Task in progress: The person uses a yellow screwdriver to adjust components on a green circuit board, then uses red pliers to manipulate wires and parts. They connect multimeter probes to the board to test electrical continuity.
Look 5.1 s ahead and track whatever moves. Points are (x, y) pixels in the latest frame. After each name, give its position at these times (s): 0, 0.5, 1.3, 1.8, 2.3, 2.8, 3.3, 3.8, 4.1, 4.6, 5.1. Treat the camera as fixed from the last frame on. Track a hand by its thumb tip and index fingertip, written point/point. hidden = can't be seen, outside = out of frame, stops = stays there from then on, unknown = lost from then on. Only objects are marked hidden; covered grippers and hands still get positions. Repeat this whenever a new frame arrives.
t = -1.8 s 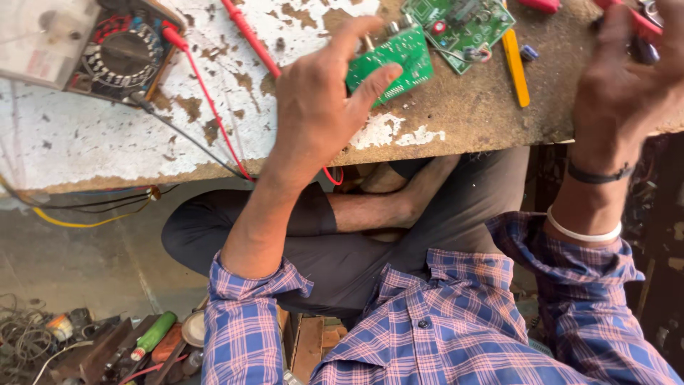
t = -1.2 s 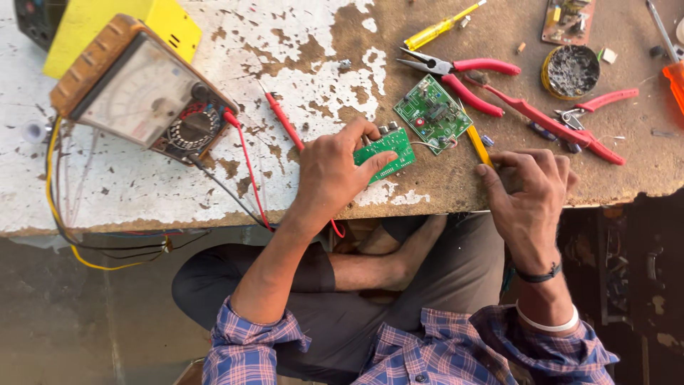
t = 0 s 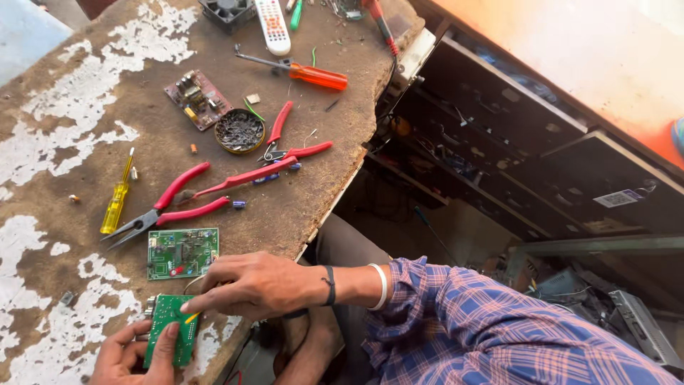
green circuit board with RCA jacks: (171, 329) (158, 321) (157, 329) (166, 314) (163, 319) stops
yellow tweezers: (199, 313) (194, 286) (174, 306) (177, 302) (180, 299) (178, 313) (179, 328) (175, 322) (169, 303) (165, 323) (164, 316)
left hand: (173, 325)/(151, 319) (163, 322)/(133, 336) (195, 337)/(114, 327) (193, 324)/(132, 319) (191, 324)/(133, 325) (189, 326)/(132, 325) (190, 323)/(137, 324) (190, 325)/(132, 324) (189, 326)/(131, 327) (191, 327)/(126, 321) (190, 326)/(137, 329)
right hand: (218, 314)/(185, 308) (217, 285)/(184, 288) (193, 301)/(167, 309) (204, 298)/(178, 312) (206, 296)/(180, 308) (208, 301)/(182, 315) (191, 307)/(172, 319) (201, 303)/(170, 319) (198, 300)/(171, 314) (195, 310)/(164, 327) (192, 311)/(170, 323)

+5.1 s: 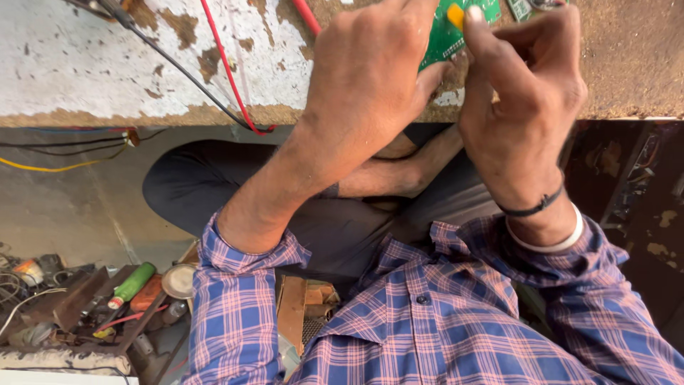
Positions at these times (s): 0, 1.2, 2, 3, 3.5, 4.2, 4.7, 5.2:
green circuit board with RCA jacks: (454, 24) (454, 19) (456, 12) (465, 13) (467, 14) (453, 17) (456, 16) (459, 17)
yellow tweezers: (465, 25) (471, 41) (456, 30) (478, 25) (487, 22) (545, 12) (515, 25) (503, 25)
left hand: (446, 69)/(433, 1) (444, 73)/outside (439, 74)/outside (446, 75)/outside (452, 73)/outside (454, 80)/outside (465, 30)/outside (457, 8)/outside
right hand: (485, 59)/(464, 42) (484, 53)/(469, 29) (473, 54)/(461, 33) (489, 62)/(482, 24) (504, 60)/(496, 22) (531, 34)/(546, 1) (504, 36)/(511, 10) (500, 34)/(506, 11)

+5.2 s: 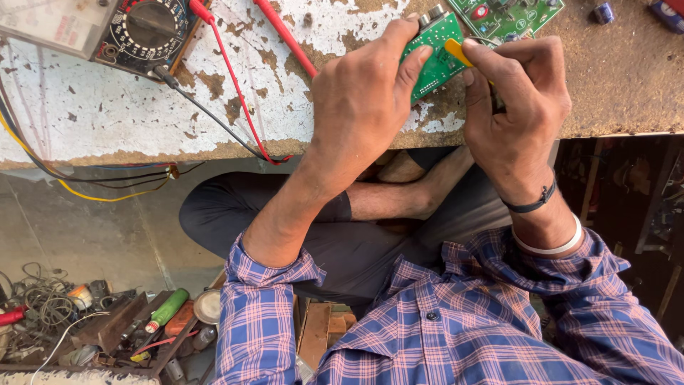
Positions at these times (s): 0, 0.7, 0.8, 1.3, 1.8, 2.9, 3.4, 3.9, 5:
green circuit board with RCA jacks: (433, 57) (432, 57) (432, 55) (431, 58) (420, 68) (432, 70) (415, 74) (414, 80) (425, 81)
yellow tweezers: (470, 61) (463, 64) (462, 62) (464, 65) (435, 89) (457, 66) (469, 81) (468, 85) (459, 98)
left hand: (429, 51)/(415, 28) (435, 52)/(411, 27) (442, 67)/(410, 29) (429, 63)/(415, 24) (409, 79)/(418, 21) (420, 80)/(429, 28) (402, 75)/(407, 36) (401, 77)/(403, 44) (440, 77)/(417, 43)
right hand: (470, 68)/(469, 51) (469, 70)/(464, 56) (469, 70)/(464, 55) (465, 70)/(462, 58) (457, 94)/(437, 83) (467, 86)/(450, 66) (468, 111)/(473, 67) (460, 122)/(461, 86) (465, 124)/(471, 91)

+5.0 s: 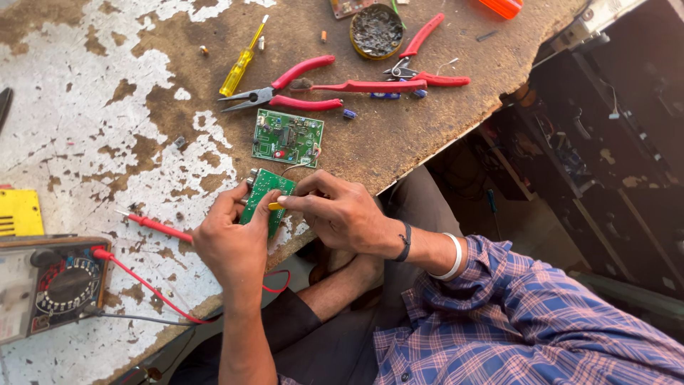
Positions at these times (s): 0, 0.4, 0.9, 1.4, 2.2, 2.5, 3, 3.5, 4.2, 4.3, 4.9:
green circuit board with RCA jacks: (266, 202) (264, 200) (262, 198) (260, 203) (259, 205) (261, 204) (259, 206) (261, 198) (261, 196) (259, 196) (256, 190)
yellow tweezers: (284, 204) (281, 208) (280, 202) (278, 199) (277, 203) (278, 203) (279, 202) (280, 193) (273, 190) (269, 200) (266, 184)
left hand: (272, 195)/(245, 185) (261, 192)/(246, 183) (264, 197)/(242, 182) (262, 199)/(241, 183) (261, 204)/(240, 186) (259, 199)/(238, 188) (260, 216)/(239, 185) (260, 210)/(239, 182) (258, 209)/(232, 178) stops
right hand: (308, 211)/(282, 200) (308, 217)/(274, 204) (308, 208)/(272, 203) (307, 202)/(268, 196) (305, 206)/(266, 202) (306, 206)/(267, 201) (308, 201)/(267, 198) (302, 203)/(266, 200) (291, 195)/(264, 195) (290, 197)/(262, 197) (284, 197)/(255, 192)

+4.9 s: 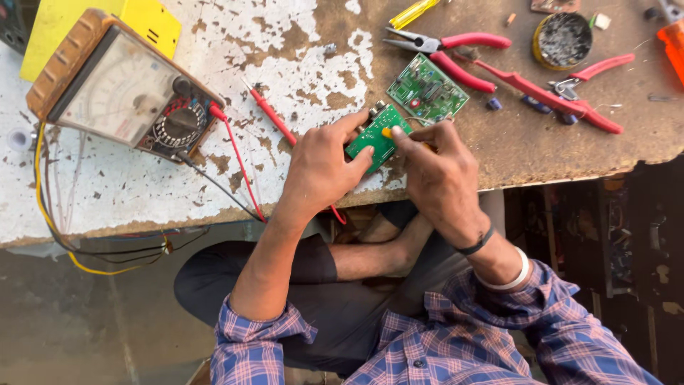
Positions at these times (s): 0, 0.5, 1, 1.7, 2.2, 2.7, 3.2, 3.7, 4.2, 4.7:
green circuit board with RCA jacks: (378, 138) (374, 142) (377, 146) (374, 146) (371, 142) (372, 144) (370, 144) (365, 148) (368, 141) (369, 139)
yellow tweezers: (398, 136) (401, 139) (398, 156) (401, 142) (402, 138) (400, 138) (399, 140) (381, 150) (375, 150) (383, 152)
left hand: (370, 153)/(365, 113) (375, 153)/(365, 118) (376, 156)/(365, 120) (373, 155)/(364, 124) (383, 139)/(360, 122) (382, 144)/(361, 122) (368, 160)/(359, 122) (364, 164)/(355, 123) (367, 154)/(358, 116) (367, 152)/(359, 112)
right hand: (403, 156)/(387, 137) (417, 155)/(398, 137) (406, 162)/(391, 142) (415, 157)/(395, 136) (415, 155)/(396, 131) (413, 154)/(397, 132) (412, 153)/(394, 135) (391, 161)/(371, 150) (395, 158)/(373, 142) (405, 158)/(384, 144)

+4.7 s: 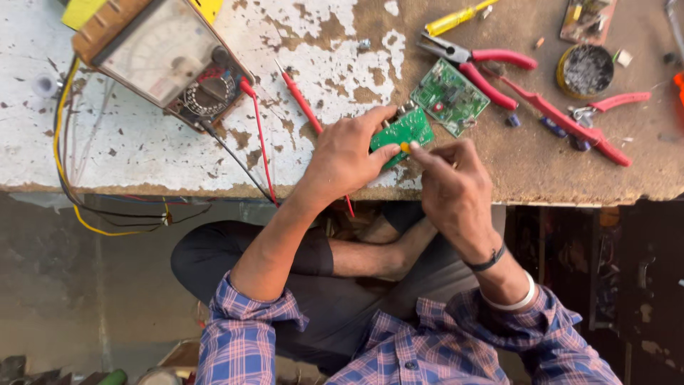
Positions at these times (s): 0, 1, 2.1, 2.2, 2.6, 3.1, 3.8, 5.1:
green circuit board with RCA jacks: (401, 136) (403, 132) (408, 138) (410, 138) (410, 134) (419, 136) (413, 132) (393, 138)
yellow tweezers: (415, 151) (422, 134) (446, 155) (448, 149) (456, 155) (463, 160) (510, 130) (510, 120)
red multimeter probe: (301, 102) (301, 102) (301, 102) (301, 102) (301, 102) (301, 102) (301, 102) (323, 115)
left hand: (397, 148)/(394, 108) (404, 149)/(397, 104) (416, 163)/(407, 120) (416, 162)/(407, 121) (415, 158)/(409, 110) (392, 135)/(426, 113) (405, 156)/(416, 138) (318, 116)/(323, 106)
right hand: (436, 159)/(418, 142) (434, 151)/(423, 136) (432, 155)/(436, 146) (437, 154)/(437, 145) (453, 141)/(451, 134) (436, 146)/(457, 143) (457, 133)/(471, 102) unknown

